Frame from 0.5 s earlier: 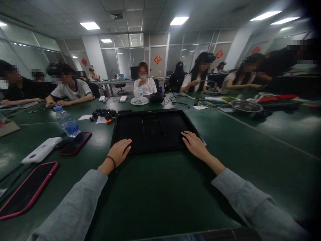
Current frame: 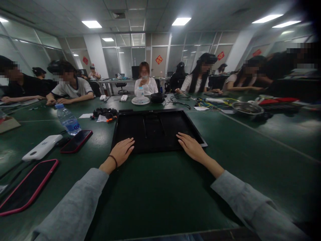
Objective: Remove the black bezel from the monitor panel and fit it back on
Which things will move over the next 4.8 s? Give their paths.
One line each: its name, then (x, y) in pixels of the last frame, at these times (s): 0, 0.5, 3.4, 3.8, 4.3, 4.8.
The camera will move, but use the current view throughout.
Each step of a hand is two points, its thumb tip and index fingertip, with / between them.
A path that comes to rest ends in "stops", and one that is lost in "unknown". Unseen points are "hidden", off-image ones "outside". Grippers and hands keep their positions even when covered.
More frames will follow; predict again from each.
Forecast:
black rectangular monitor bezel: (155, 130) (155, 130) (191, 109) (167, 117) (154, 128) (161, 119)
left hand: (133, 147)/(135, 141) (127, 142)/(128, 133) (114, 136)/(112, 133) (118, 135)/(113, 131) (117, 134)/(114, 141) (115, 134)/(114, 138)
right hand: (179, 141)/(175, 136) (182, 138)/(182, 129) (224, 127)/(243, 116) (211, 129)/(219, 120) (196, 135)/(196, 134) (205, 129)/(208, 125)

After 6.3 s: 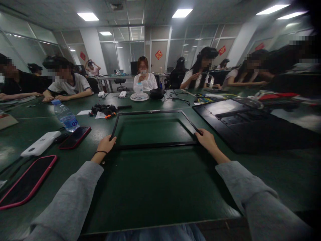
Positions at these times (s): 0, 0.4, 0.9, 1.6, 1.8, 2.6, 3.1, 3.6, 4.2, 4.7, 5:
black rectangular monitor bezel: (153, 129) (154, 123) (157, 109) (158, 106) (160, 106) (159, 107) (160, 112) (158, 110) (154, 129) stops
left hand: (116, 137)/(115, 142) (115, 135)/(114, 134) (111, 130)/(107, 123) (111, 130)/(108, 125) (113, 131)/(108, 125) (113, 131)/(108, 124) (111, 130)/(106, 122) (111, 130)/(108, 126) (115, 137)/(114, 142) (113, 136)/(112, 136) (114, 137)/(112, 135)
right hand: (196, 132)/(196, 130) (198, 129)/(200, 124) (205, 125)/(208, 118) (209, 124)/(210, 117) (211, 123)/(212, 116) (206, 123)/(211, 117) (199, 126)/(202, 123) (200, 126)/(202, 122) (196, 132)/(197, 129) stops

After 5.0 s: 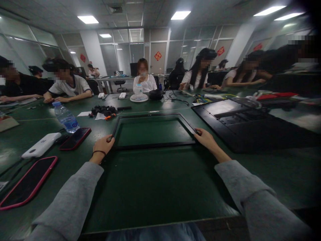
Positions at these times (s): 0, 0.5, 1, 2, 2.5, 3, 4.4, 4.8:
black rectangular monitor bezel: (152, 130) (153, 131) (153, 132) (155, 130) (165, 120) (150, 101) (157, 127) (157, 128)
black monitor back panel: (241, 124) (241, 124) (241, 124) (241, 124) (221, 125) (201, 126) (157, 128) (156, 129)
left hand: (113, 138)/(112, 135) (114, 139)/(112, 135) (115, 140)/(113, 138) (130, 146)/(128, 144) (128, 140)/(126, 139) (121, 133)/(119, 132) (137, 150)/(135, 147) (120, 138)/(116, 132)
right hand: (195, 134)/(195, 129) (196, 135)/(192, 129) (194, 135)/(191, 130) (232, 128)/(252, 124) unknown

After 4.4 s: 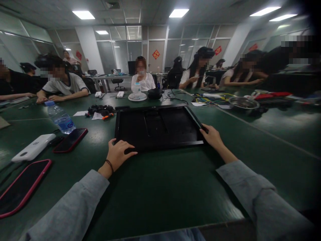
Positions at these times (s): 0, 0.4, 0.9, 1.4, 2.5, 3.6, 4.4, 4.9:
left hand: (137, 151)/(134, 149) (118, 139)/(114, 133) (111, 139)/(110, 134) (113, 136)/(111, 137) (129, 143)/(130, 135) (115, 136)/(112, 132) (112, 133)/(112, 134) (114, 134)/(113, 134)
right hand: (201, 129)/(200, 124) (199, 131)/(199, 125) (196, 131)/(196, 126) (197, 130)/(196, 126) (181, 135)/(184, 122) (193, 131)/(192, 124) stops

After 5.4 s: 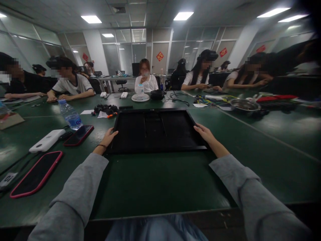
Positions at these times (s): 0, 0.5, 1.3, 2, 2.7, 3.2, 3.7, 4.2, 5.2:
right hand: (192, 126)/(192, 123) (193, 128)/(192, 123) (193, 128)/(193, 123) (195, 129)/(193, 124) (193, 130)/(194, 124) (182, 131)/(189, 118) (171, 137)/(171, 128) (194, 130)/(194, 126) unknown

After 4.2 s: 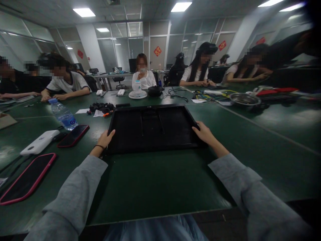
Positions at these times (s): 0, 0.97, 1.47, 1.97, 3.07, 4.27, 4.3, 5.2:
black rectangular monitor bezel: (153, 128) hidden hidden (248, 112) (153, 110) (153, 102) (152, 102) (148, 108)
black monitor back panel: (153, 128) hidden hidden (241, 119) stops

